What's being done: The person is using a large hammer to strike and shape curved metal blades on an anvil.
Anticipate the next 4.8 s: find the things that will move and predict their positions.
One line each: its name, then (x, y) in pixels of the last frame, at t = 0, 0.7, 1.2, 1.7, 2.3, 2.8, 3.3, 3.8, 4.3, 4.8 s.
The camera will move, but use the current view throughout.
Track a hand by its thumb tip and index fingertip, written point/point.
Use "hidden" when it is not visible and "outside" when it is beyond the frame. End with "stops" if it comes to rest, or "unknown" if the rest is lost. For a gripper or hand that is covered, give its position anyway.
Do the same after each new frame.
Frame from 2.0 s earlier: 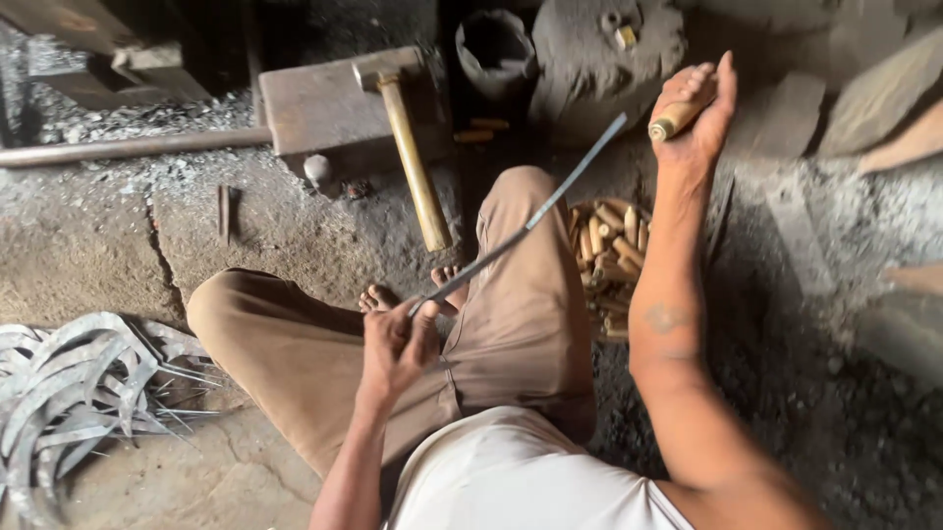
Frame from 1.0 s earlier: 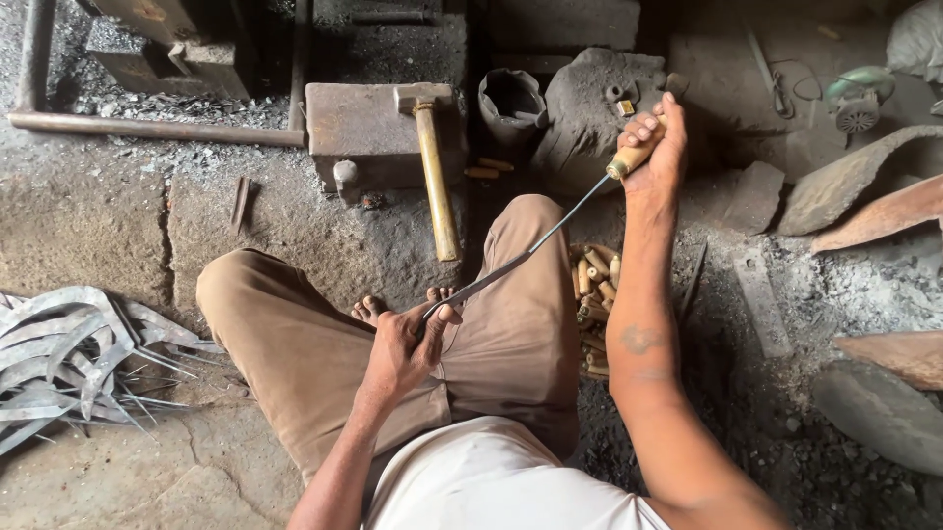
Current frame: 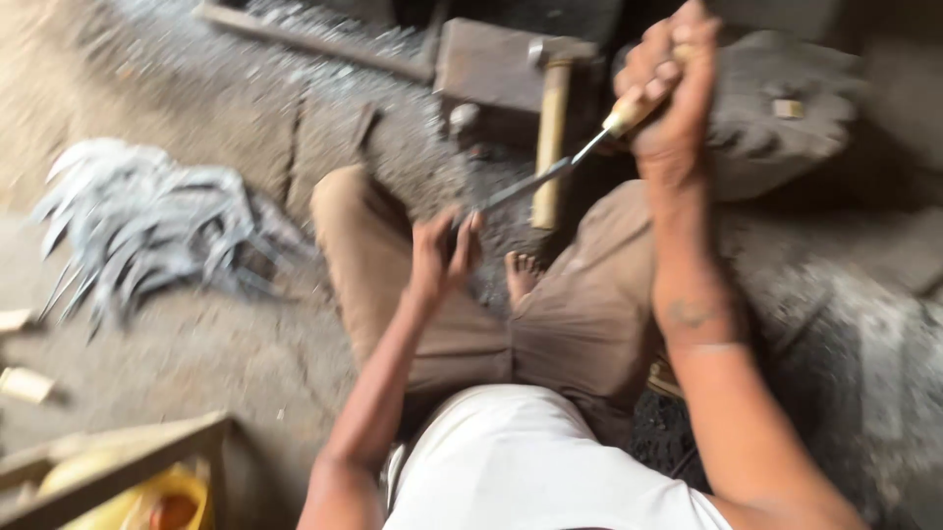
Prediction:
large hammer with yellowish handle: (554, 121) (554, 121) (553, 127) (490, 65) (438, 86) (457, 112) (484, 145) (465, 153) (699, 262) (815, 330)
curved metal sickle blade: (519, 188) hidden hidden hidden hidden hidden hidden hidden (321, 197) (546, 180)
wooden sickle handle: (637, 103) (521, 80) (453, 66) (441, 98) (446, 110) (440, 111) (442, 117) (434, 120) (435, 84) (546, 107)
left hand: (474, 221)/(474, 221) (518, 83)/(516, 68) (519, 91)/(496, 118) (533, 107)/(515, 126) (542, 115)/(527, 132) (532, 124)/(517, 139) (525, 127)/(515, 140) (523, 127)/(513, 140) (498, 67)/(522, 77) (554, 99)/(546, 113)
right hand: (705, 15)/(685, 58) (507, 139)/(522, 120) (570, 106)/(552, 106) (567, 79)/(574, 73) (541, 96)/(547, 85) (530, 127)/(537, 121) (526, 147)/(540, 144) (515, 165)/(528, 157) (680, 278)/(697, 262) (734, 331)/(759, 324)

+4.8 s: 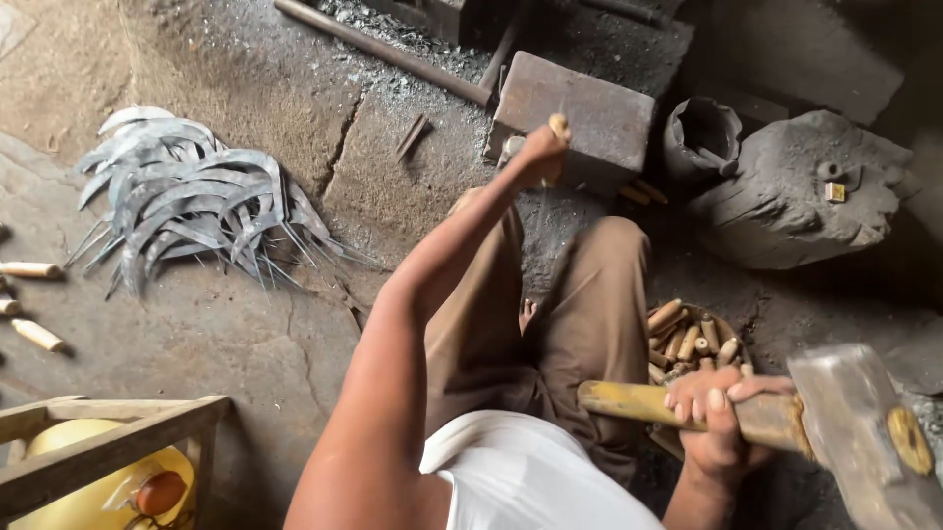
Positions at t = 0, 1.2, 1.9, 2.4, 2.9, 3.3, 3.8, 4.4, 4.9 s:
large hammer with yellowish handle: (781, 423) (729, 424) (725, 394) (723, 152) (649, 239) (728, 168) (586, 153) (690, 118) (632, 223)
curved metal sickle blade: (539, 228) (545, 227) (545, 227) (545, 227) (545, 227) (527, 254) hidden hidden hidden
wooden sickle handle: (556, 144) (548, 163) (548, 163) (548, 163) (548, 163) (562, 147) (552, 138) (530, 128) (543, 135)
short metal chisel: (411, 137) (442, 104) (568, 110) (571, 118) (475, 121) (407, 123) stops
left hand: (571, 127)/(562, 139) (443, 100)/(445, 100) (571, 125)/(562, 117) (572, 131)/(562, 125) (471, 110)/(472, 112) (569, 161)/(549, 167) (554, 149)/(539, 156) (559, 135)/(551, 148) (566, 145)/(564, 149)
right hand: (710, 397)/(735, 393) (651, 407)/(674, 395) (629, 378)/(646, 368) (675, 175)/(674, 192) (619, 261)/(631, 258) (720, 191)/(678, 205) (579, 148)/(587, 166) (659, 148)/(649, 164) (605, 215)/(612, 224)

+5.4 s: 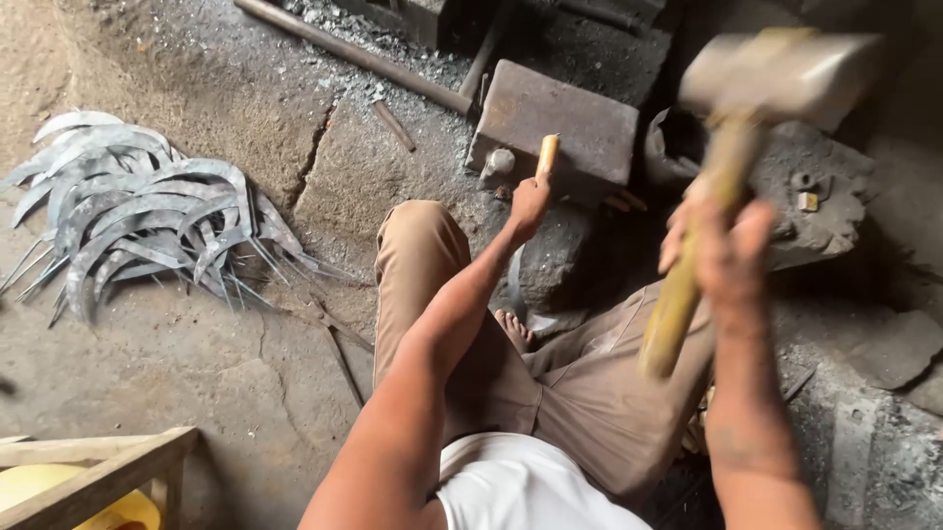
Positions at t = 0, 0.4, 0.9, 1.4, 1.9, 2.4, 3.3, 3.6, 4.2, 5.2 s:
large hammer with yellowish handle: (725, 174) (598, 172) (645, 123) (584, 183) (619, 209) (619, 213) (587, 189) (636, 190) (663, 203) (599, 184)
curved metal sickle blade: (514, 280) (512, 279) (515, 274) (521, 278) (540, 310) (735, 207) (576, 167) (571, 179) (589, 181) (594, 174)
wooden sickle handle: (547, 159) (553, 157) (551, 150) (553, 156) (496, 137) (585, 241) (546, 292) (542, 286) (554, 284) (556, 277)
left hand: (546, 164)/(542, 180) (547, 168)/(546, 190) (547, 159)/(549, 194) (544, 160)/(546, 193) (501, 135)/(495, 142) (543, 219)/(525, 163) (537, 222)/(543, 250) (534, 217)/(544, 246) (553, 225)/(553, 240) (547, 223)/(547, 245)
right hand: (699, 181)/(692, 203) (600, 139)/(613, 146) (614, 139)/(623, 154) (566, 179)/(577, 199) (598, 197)/(609, 212) (605, 204)/(610, 218) (586, 180)/(592, 193) (623, 181)/(628, 197) (634, 211)/(645, 223) (583, 203)/(596, 199)

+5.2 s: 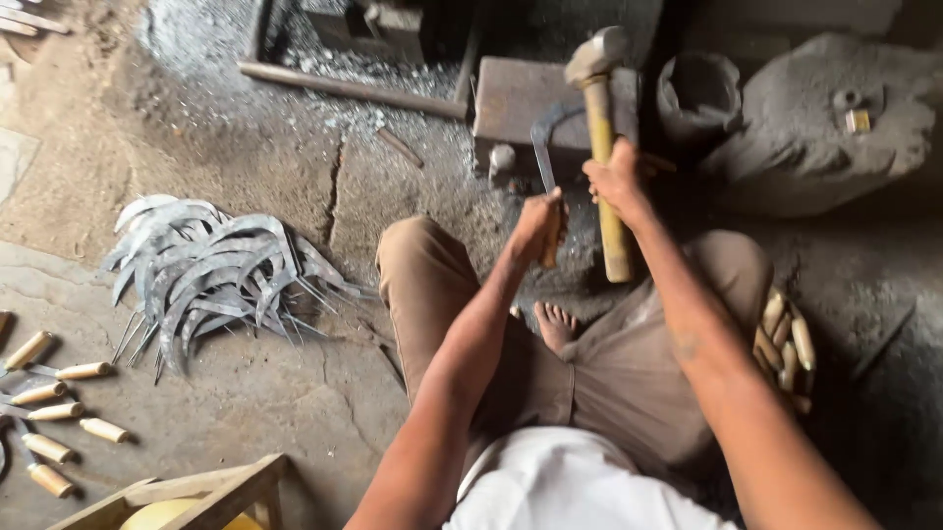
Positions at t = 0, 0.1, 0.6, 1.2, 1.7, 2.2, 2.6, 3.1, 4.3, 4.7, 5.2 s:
large hammer with yellowish handle: (603, 132) (622, 116) (631, 113) (631, 116) (617, 138) (641, 106) (553, 126) (533, 130) (527, 125) (572, 143) (568, 162)
curved metal sickle blade: (547, 121) (544, 109) (534, 107) (521, 104) (497, 95) (554, 110) (528, 103) (550, 113) (542, 180) (414, 73) (469, 45)
wooden sickle handle: (551, 236) (551, 235) (552, 239) (548, 238) (526, 228) (552, 240) (544, 248) (536, 246) (534, 246) (483, 216) (517, 203)
left hand: (560, 187)/(565, 209) (557, 189)/(563, 211) (552, 190)/(560, 211) (543, 187)/(553, 208) (526, 185)/(530, 194) (549, 187)/(560, 213) (546, 190)/(553, 216) (540, 193)/(547, 220) (532, 190)/(542, 216) (463, 170)/(483, 180) (463, 171)/(459, 158)
right hand: (590, 157)/(605, 149) (601, 145)/(621, 138) (609, 137)/(625, 132) (608, 137)/(625, 133) (600, 162)/(611, 158) (604, 122)/(622, 120) (548, 143)/(564, 141) (537, 151)/(549, 136) (530, 154)/(540, 147) (556, 161)/(569, 158) (487, 202)/(499, 202)

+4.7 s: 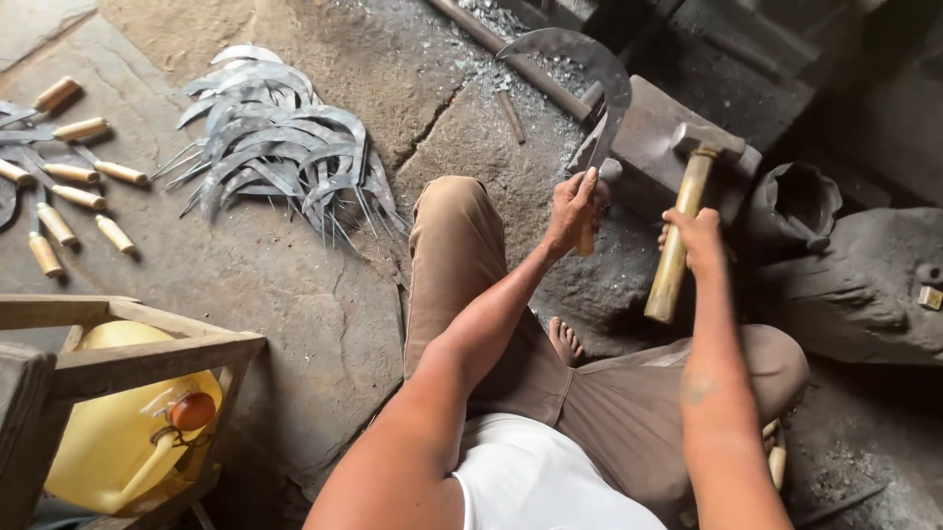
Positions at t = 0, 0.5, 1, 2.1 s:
large hammer with yellowish handle: (690, 203) (694, 212) (694, 212) (708, 143)
curved metal sickle blade: (606, 66) (669, 69) hidden (613, 216)
wooden sickle handle: (585, 221) (620, 225) (686, 236) (669, 112)
left hand: (593, 172)/(603, 190) (599, 171)/(603, 158) (629, 173)/(617, 160) (626, 166)/(618, 190)
right hand: (661, 211)/(673, 215) (596, 210)/(604, 217) (655, 234)/(682, 224) (688, 169)/(703, 170)

